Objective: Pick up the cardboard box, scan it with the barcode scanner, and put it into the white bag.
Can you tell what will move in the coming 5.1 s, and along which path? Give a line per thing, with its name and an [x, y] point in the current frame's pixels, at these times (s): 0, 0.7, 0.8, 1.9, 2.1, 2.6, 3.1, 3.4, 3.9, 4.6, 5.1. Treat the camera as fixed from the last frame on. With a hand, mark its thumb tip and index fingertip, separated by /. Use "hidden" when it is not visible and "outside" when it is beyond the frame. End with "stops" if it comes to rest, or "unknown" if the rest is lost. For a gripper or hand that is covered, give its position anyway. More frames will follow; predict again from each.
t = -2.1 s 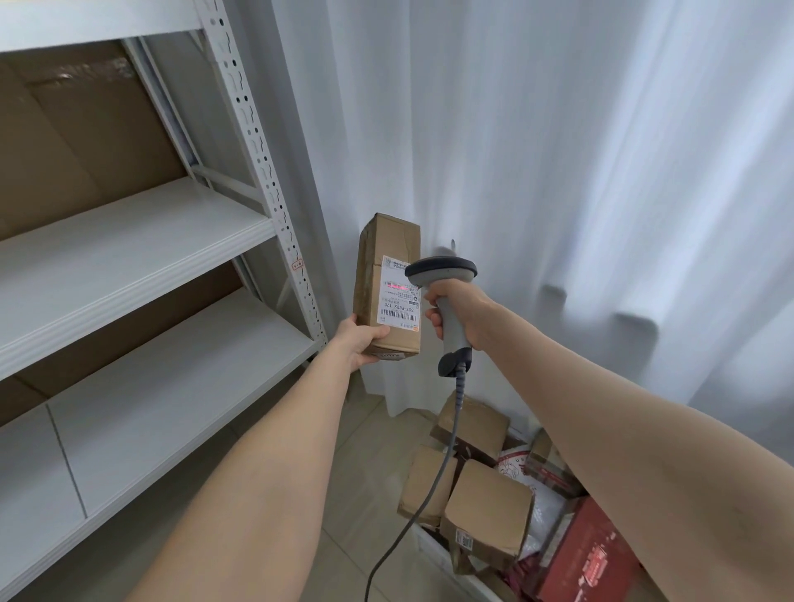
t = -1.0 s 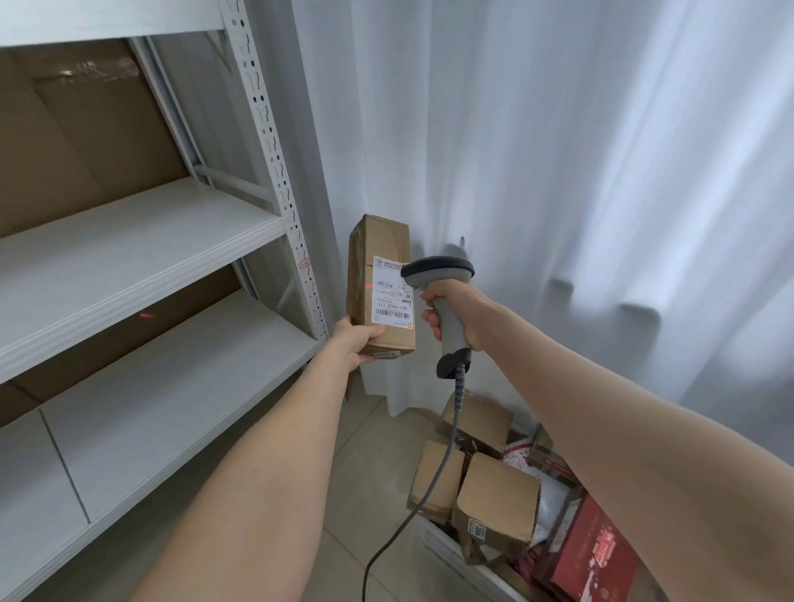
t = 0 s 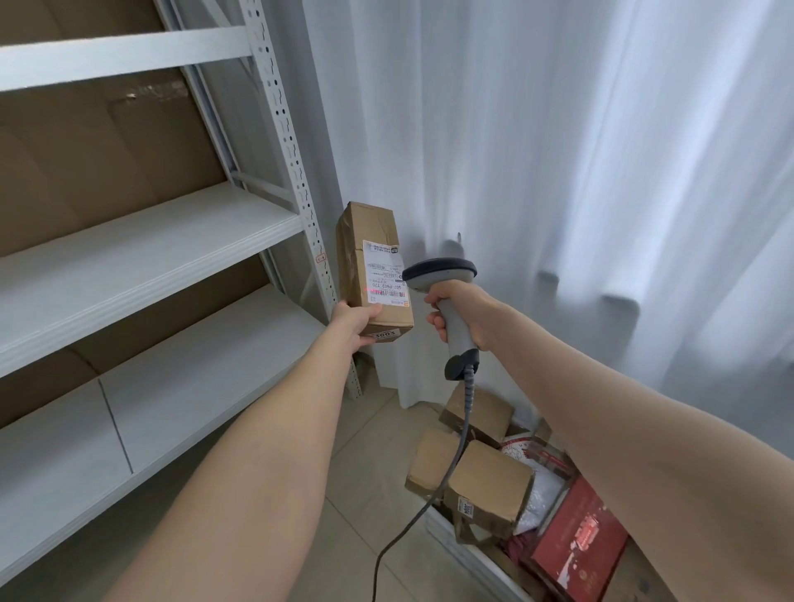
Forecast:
gray corded barcode scanner: [448, 300] [414, 344] [394, 354] outside outside outside outside outside outside outside outside
long narrow cardboard box: [375, 272] [328, 307] [310, 318] outside outside outside outside outside outside outside outside
left hand: [382, 310]/[364, 305] [339, 352]/[318, 346] [324, 361]/[302, 357] outside outside outside outside outside outside outside outside
right hand: [427, 303]/[429, 304] [389, 349]/[391, 349] [369, 360]/[372, 361] outside outside outside outside outside outside outside outside

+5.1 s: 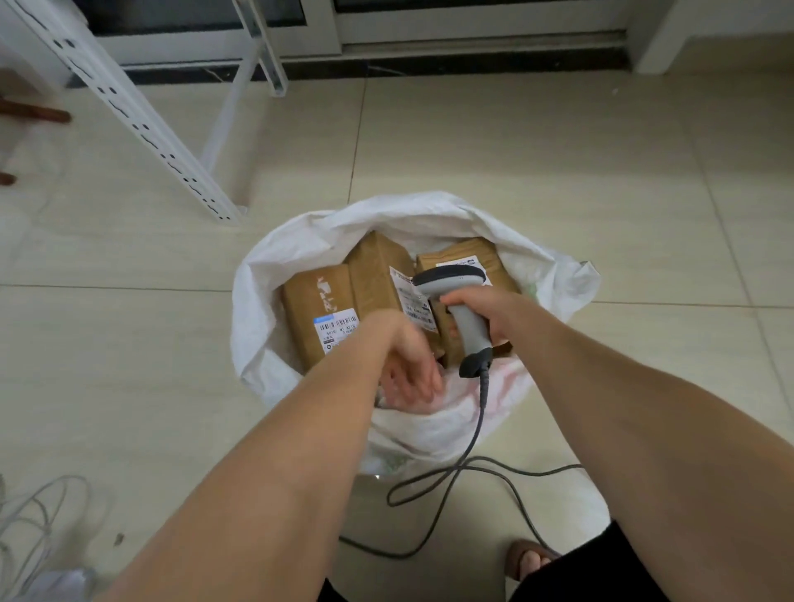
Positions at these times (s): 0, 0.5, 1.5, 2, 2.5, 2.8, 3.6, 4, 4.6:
left hand: [423, 386]/[436, 397] [410, 321]/[409, 307] unknown
right hand: [437, 306]/[446, 314] [446, 301]/[456, 301] unknown

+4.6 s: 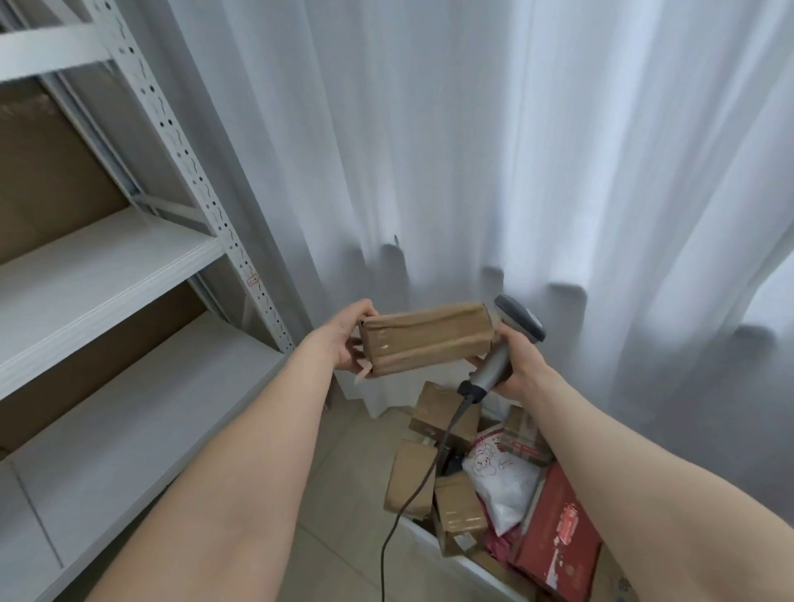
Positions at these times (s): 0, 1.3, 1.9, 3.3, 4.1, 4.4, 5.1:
gray corded barcode scanner: [505, 343] [449, 323] [446, 321] outside outside outside outside
wide creased cardboard box: [426, 338] [391, 339] [387, 338] outside outside outside outside
left hand: [380, 321]/[376, 327] [372, 338]/[359, 324] [368, 338]/[354, 323] outside outside outside outside
right hand: [484, 324]/[479, 327] [428, 327]/[429, 328] [424, 325]/[424, 325] outside outside outside outside

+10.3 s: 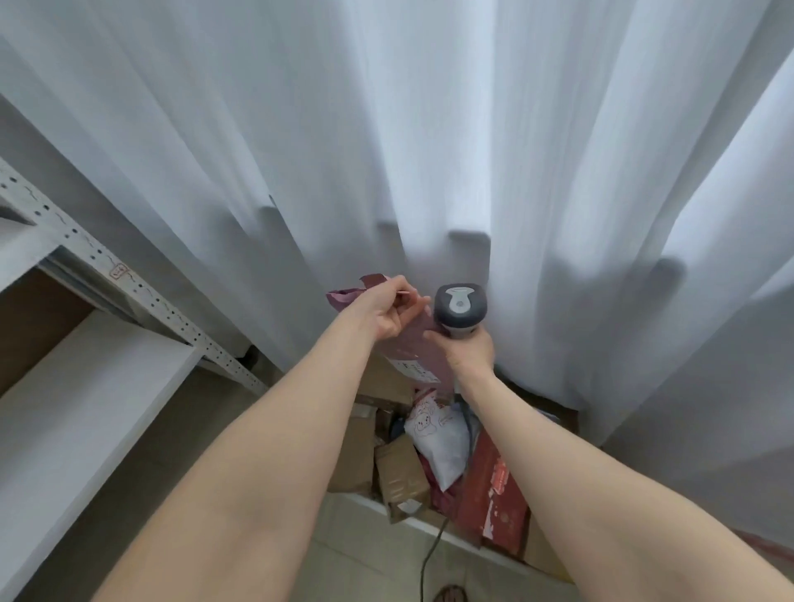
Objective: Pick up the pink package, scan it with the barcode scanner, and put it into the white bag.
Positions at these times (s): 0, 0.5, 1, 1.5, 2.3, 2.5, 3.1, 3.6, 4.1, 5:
gray corded barcode scanner: [460, 320] [464, 308] [462, 329] [395, 367] [430, 316] [444, 314] [419, 350] [405, 369] [391, 362] [351, 358]
pink plastic mailer package: [403, 338] [373, 339] [352, 340] [287, 298] [299, 315] [316, 323] [308, 323] [298, 328] [286, 328] [259, 328]
left hand: [412, 296]/[409, 292] [308, 284]/[291, 283] [293, 400]/[288, 387] [291, 383]/[299, 362] [259, 344]/[269, 352] [277, 364]/[285, 374] [302, 372]/[312, 372] [286, 384]/[293, 385] [271, 387]/[278, 383] [243, 386]/[246, 386]
right hand: [419, 327]/[447, 322] [429, 306]/[440, 301] [423, 314]/[440, 311] [338, 353]/[374, 349] [394, 350]/[398, 327] [414, 339]/[417, 323] [387, 351]/[394, 349] [374, 373]/[375, 374] [362, 370]/[366, 370] [321, 366]/[323, 368]

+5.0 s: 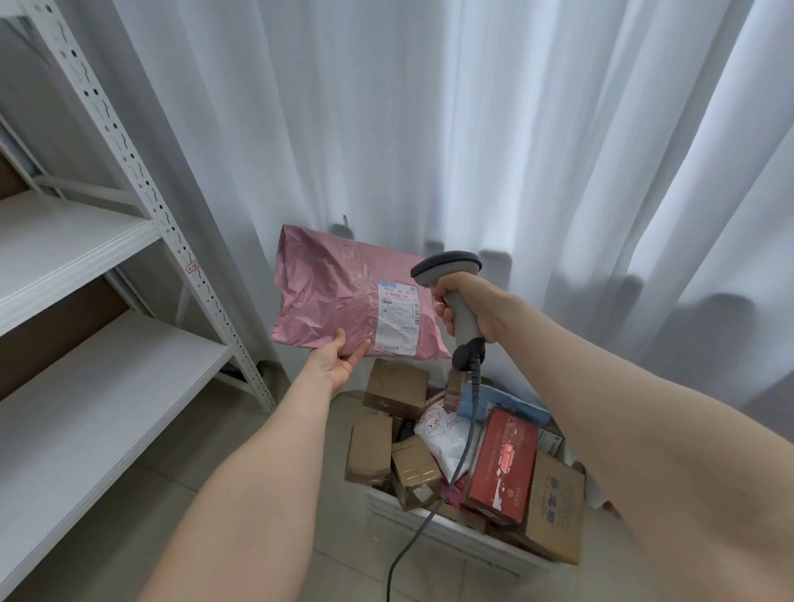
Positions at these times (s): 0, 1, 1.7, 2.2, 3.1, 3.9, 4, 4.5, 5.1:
gray corded barcode scanner: [454, 294] [439, 300] [392, 321] [212, 465] outside outside outside outside outside
pink plastic mailer package: [360, 294] [345, 300] [306, 345] [80, 551] outside outside outside outside outside
left hand: [349, 331]/[351, 331] [335, 337]/[337, 335] [298, 363]/[296, 360] [72, 565]/[78, 571] outside outside outside outside outside
right hand: [433, 300]/[434, 300] [417, 305]/[419, 306] [369, 327]/[373, 325] [182, 496]/[191, 490] outside outside outside outside outside

